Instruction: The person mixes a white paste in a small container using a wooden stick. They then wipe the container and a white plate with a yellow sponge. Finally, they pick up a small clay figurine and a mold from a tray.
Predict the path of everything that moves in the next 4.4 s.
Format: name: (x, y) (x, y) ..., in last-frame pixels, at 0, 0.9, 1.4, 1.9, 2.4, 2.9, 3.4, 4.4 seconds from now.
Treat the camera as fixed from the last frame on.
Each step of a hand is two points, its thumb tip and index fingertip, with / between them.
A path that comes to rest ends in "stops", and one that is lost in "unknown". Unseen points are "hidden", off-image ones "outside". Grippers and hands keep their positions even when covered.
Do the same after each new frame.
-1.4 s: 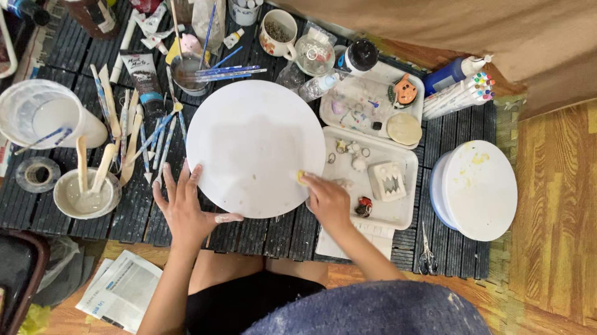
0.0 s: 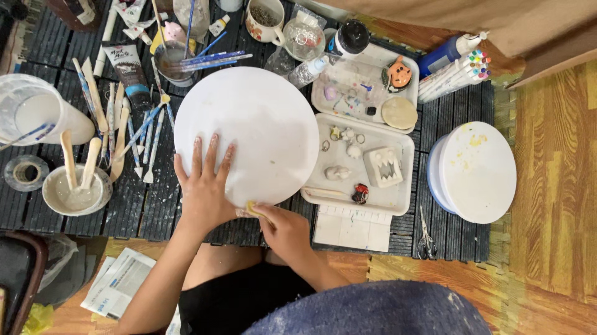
yellow sponge: (252, 207) (283, 192) (275, 191) (298, 197) (285, 184) (240, 175) (238, 175) (255, 163)
small cup of white paste with wooden sticks: (76, 190) (76, 190) (76, 190) (76, 190) (76, 190) (76, 190) (73, 193) (238, 154)
left hand: (258, 209)/(232, 142) (262, 213)/(230, 144) (262, 213)/(230, 145) (260, 205)/(239, 170) (280, 208)/(277, 194) (147, 196)/(72, 196) (114, 185)/outside (258, 174)/(212, 140)
right hand: (262, 216)/(259, 207) (291, 192)/(283, 186) (284, 194)/(278, 191) (308, 195)/(297, 179) (299, 196)/(289, 178) (251, 178)/(255, 176) (246, 173)/(253, 173) (264, 171)/(271, 174)

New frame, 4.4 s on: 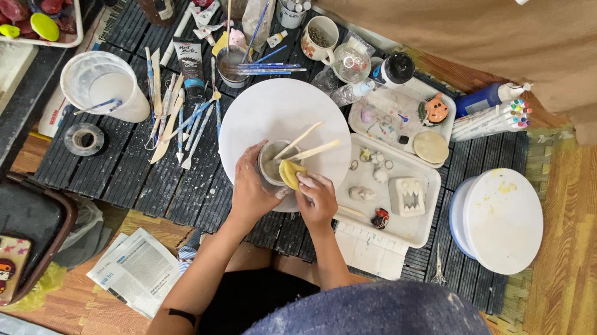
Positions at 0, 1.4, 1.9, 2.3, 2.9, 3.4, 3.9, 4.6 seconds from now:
yellow sponge: (291, 174) (322, 191) (321, 190) (316, 192) (319, 185) (272, 188) (196, 187) (205, 175)
small cup of white paste with wooden sticks: (279, 163) (279, 165) (280, 165) (266, 162) (172, 187) (136, 182) (149, 178) (149, 178)
left hand: (293, 185)/(259, 146) (292, 184)/(259, 147) (296, 185)/(261, 143) (284, 182)/(246, 142) (202, 194)/(139, 181) (168, 188)/(90, 193) (177, 198)/(149, 190) (235, 182)/(211, 154)
right hand: (298, 183)/(305, 187) (326, 193)/(332, 187) (328, 191)/(329, 183) (324, 191)/(323, 180) (329, 184)/(331, 176) (275, 187)/(277, 179) (199, 203)/(208, 191) (408, 236)/(403, 236)

